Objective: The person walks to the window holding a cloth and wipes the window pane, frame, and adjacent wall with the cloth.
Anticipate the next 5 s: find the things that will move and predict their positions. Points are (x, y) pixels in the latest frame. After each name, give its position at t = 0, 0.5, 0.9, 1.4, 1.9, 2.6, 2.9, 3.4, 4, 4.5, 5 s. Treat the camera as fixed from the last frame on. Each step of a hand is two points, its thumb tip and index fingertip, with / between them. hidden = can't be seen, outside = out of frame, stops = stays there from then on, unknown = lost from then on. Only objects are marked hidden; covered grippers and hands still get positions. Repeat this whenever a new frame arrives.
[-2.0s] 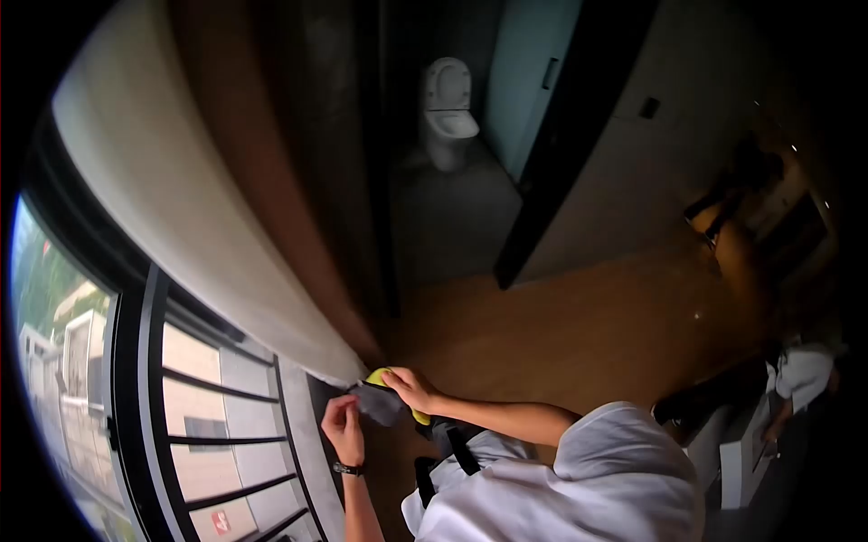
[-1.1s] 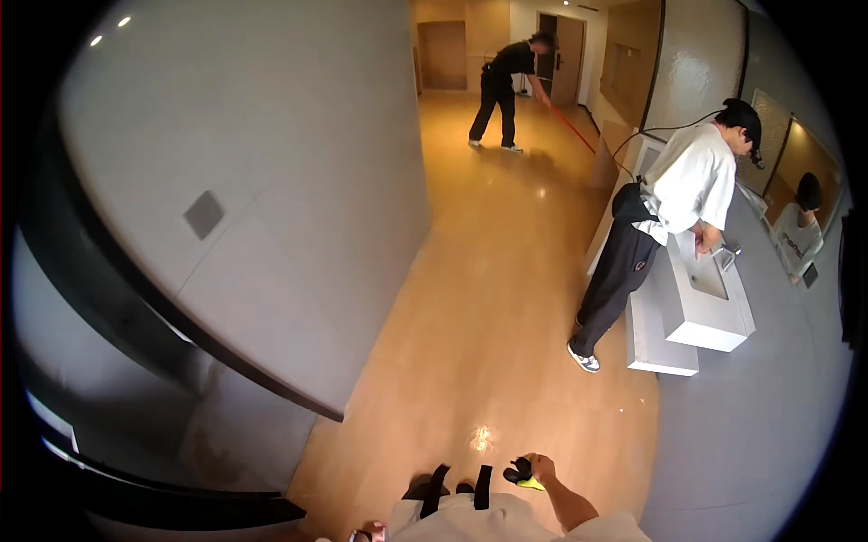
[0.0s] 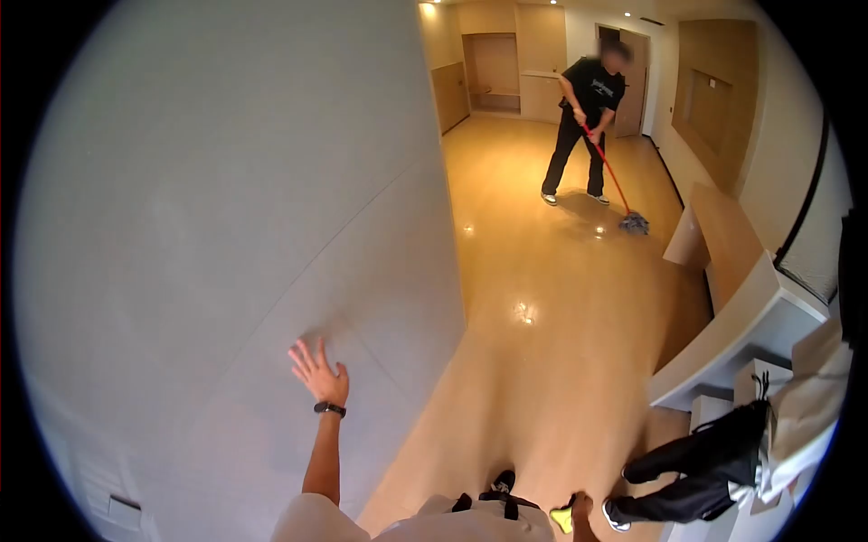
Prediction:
yellow and dark gray cloth: (563, 516) (534, 303) (588, 277) (523, 187) (513, 182) (454, 145) (436, 137) (458, 143) (459, 118) (455, 128) (444, 130)
left hand: (337, 363)/(321, 338) (440, 295)/(433, 279) (499, 198)/(500, 197) (477, 262)/(478, 268) (435, 183)/(436, 189) (415, 180)/(417, 186) (406, 171)/(407, 175) (414, 124)/(415, 125) (414, 130)/(414, 132) (436, 116)/(436, 118) (460, 120)/(460, 122)
right hand: (578, 489)/(570, 494) (552, 291)/(547, 297) (597, 261)/(591, 263) (523, 178)/(522, 182) (512, 173)/(516, 179) (452, 141)/(454, 146) (440, 132)/(442, 137) (462, 138)/(462, 144) (461, 115)/(462, 119) (460, 126)/(459, 130) (444, 130)/(443, 133)

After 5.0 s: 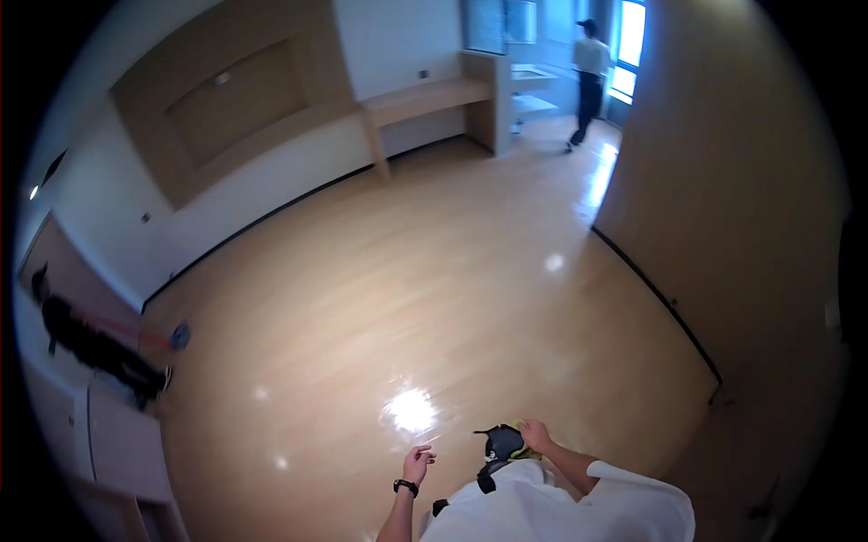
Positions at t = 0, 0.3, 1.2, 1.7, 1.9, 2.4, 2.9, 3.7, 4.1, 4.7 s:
yellow and dark gray cloth: (505, 443) (561, 384) (588, 302) (550, 158) (539, 141) (568, 131) (586, 119) (649, 92) (654, 95) (657, 83)
left hand: (425, 454)/(429, 448) (447, 415)/(445, 419) (552, 224)/(554, 226) (548, 161)/(546, 160) (535, 144)/(534, 145) (564, 127)/(563, 129) (584, 114)/(582, 117) (611, 94)/(614, 94) (621, 97)/(624, 97) (658, 94)/(663, 90)
right hand: (518, 424)/(521, 428) (565, 372)/(561, 375) (593, 292)/(592, 299) (552, 151)/(550, 154) (542, 140)/(540, 137) (573, 138)/(574, 136) (593, 125)/(588, 124) (649, 95)/(654, 95) (664, 100)/(655, 87) (662, 89)/(665, 87)

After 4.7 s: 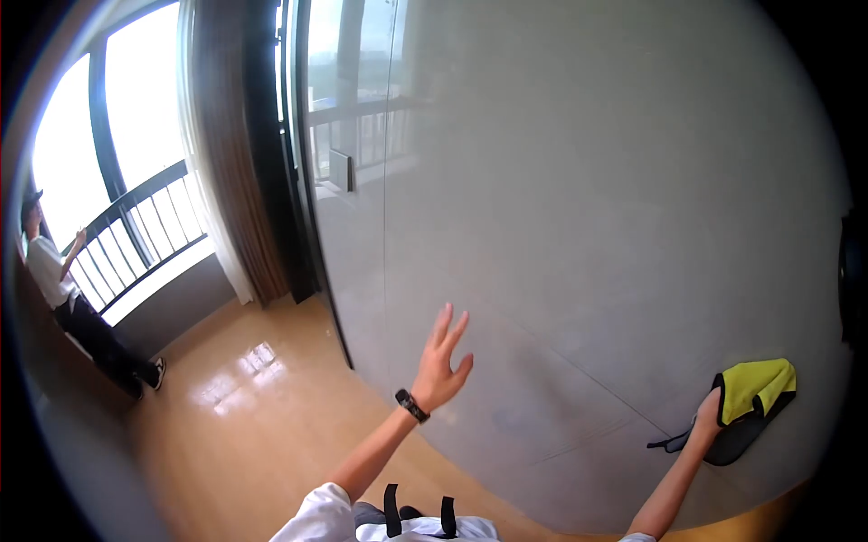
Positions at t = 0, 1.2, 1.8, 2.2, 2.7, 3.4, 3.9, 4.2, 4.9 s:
yellow and dark gray cloth: (749, 402) (409, 269) (253, 230) (221, 216) (185, 205) (170, 180) (168, 174) (166, 171) (163, 164)
left hand: (469, 355)/(468, 314) (275, 297)/(287, 281) (199, 390)/(203, 391) (212, 371)/(215, 376) (171, 309)/(173, 310) (143, 162)/(139, 147) (154, 129)/(155, 131) (154, 134)/(156, 132) (130, 182)/(131, 181)
right hand: (729, 385)/(739, 373) (368, 281)/(412, 271) (248, 235)/(258, 232) (220, 214)/(228, 212) (186, 200)/(192, 199) (173, 175)/(173, 177) (183, 179)/(183, 181) (186, 172)/(188, 173) (158, 166)/(162, 166)

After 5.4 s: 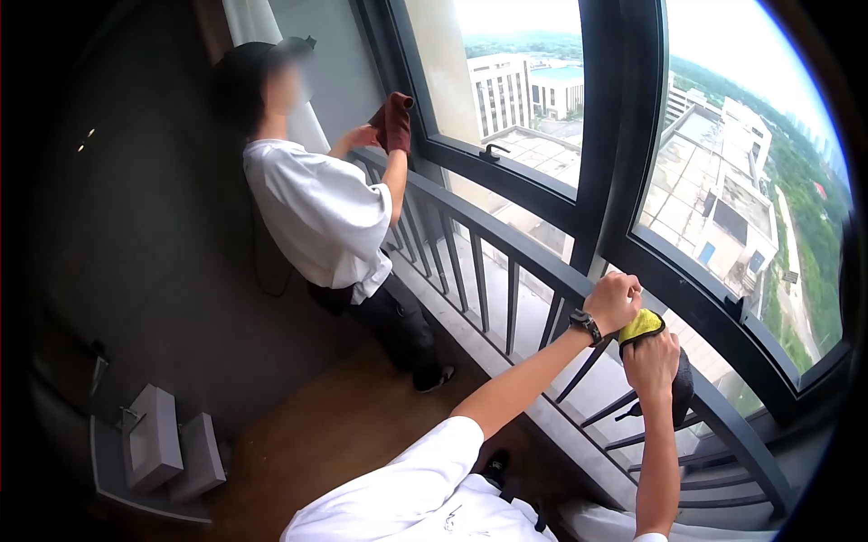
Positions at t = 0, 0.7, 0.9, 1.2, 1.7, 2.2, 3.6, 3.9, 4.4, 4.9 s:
yellow and dark gray cloth: (651, 346) (755, 453) (735, 424) (649, 344) (648, 346) (659, 359) (657, 361) (659, 363) (737, 429) (773, 491)
right hand: (628, 335)/(638, 345) (755, 441)/(756, 446) (725, 411)/(730, 416) (612, 322)/(628, 338) (618, 332)/(636, 337) (633, 348)/(647, 344) (632, 349)/(645, 348) (632, 350)/(646, 347) (721, 427)/(736, 422) (785, 477)/(787, 478)

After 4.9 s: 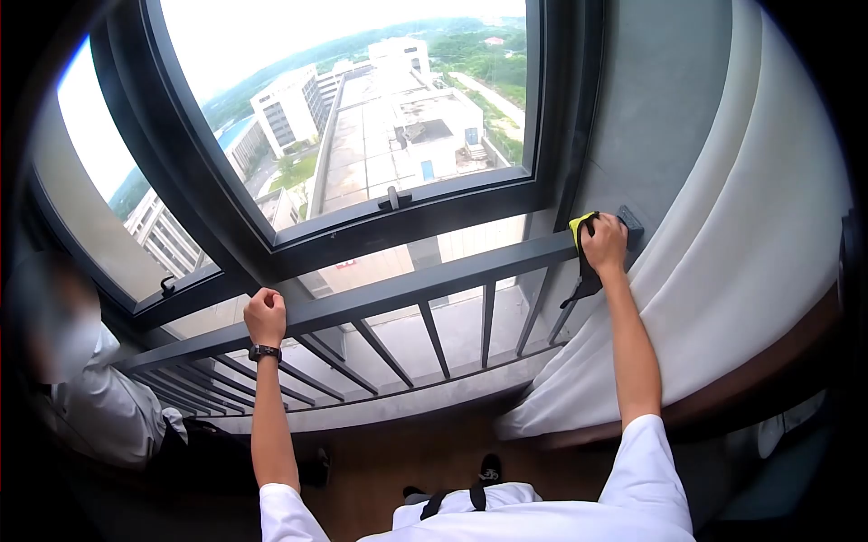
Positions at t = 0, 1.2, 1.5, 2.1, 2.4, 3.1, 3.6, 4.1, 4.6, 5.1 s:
yellow and dark gray cloth: (589, 244) (487, 275) (487, 276) (416, 295) (408, 298) (411, 197) (378, 155) (320, 104) (267, 80) (235, 69)
right hand: (584, 225)/(590, 223) (447, 250)/(473, 255) (445, 251)/(473, 258) (356, 287)/(382, 285) (358, 285)/(369, 282) (400, 165)/(410, 166) (373, 123)/(376, 121) (314, 97)/(306, 80) (259, 86)/(243, 71) (231, 56)/(208, 53)

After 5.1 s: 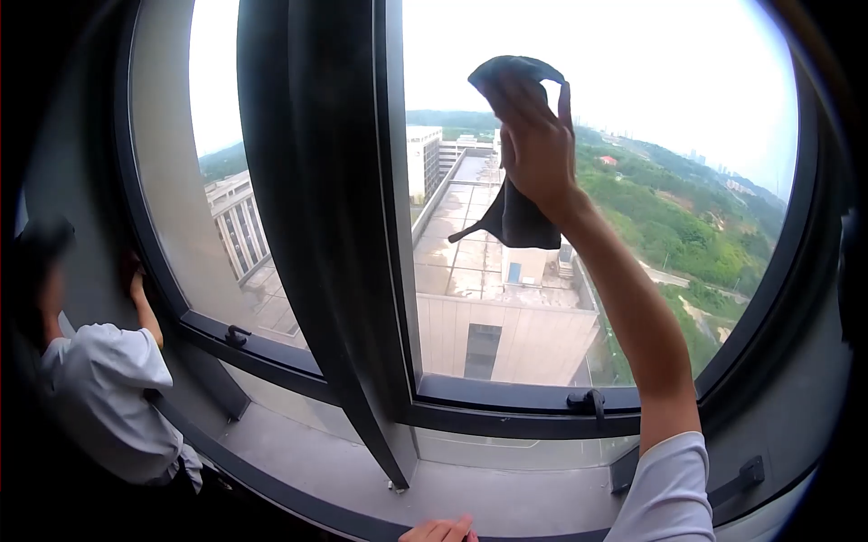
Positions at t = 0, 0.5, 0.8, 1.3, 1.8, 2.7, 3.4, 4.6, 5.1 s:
yellow and dark gray cloth: (519, 149) (582, 185) (585, 218) (478, 222) (486, 214) (476, 221) (484, 214) (709, 237) (705, 208)
right hand: (514, 118)/(485, 82) (601, 160)/(584, 151) (563, 184)/(565, 167) (446, 176)/(463, 183) (453, 169)/(471, 175) (446, 179)/(463, 183) (454, 176)/(469, 177) (715, 181)/(724, 198) (719, 148)/(726, 164)

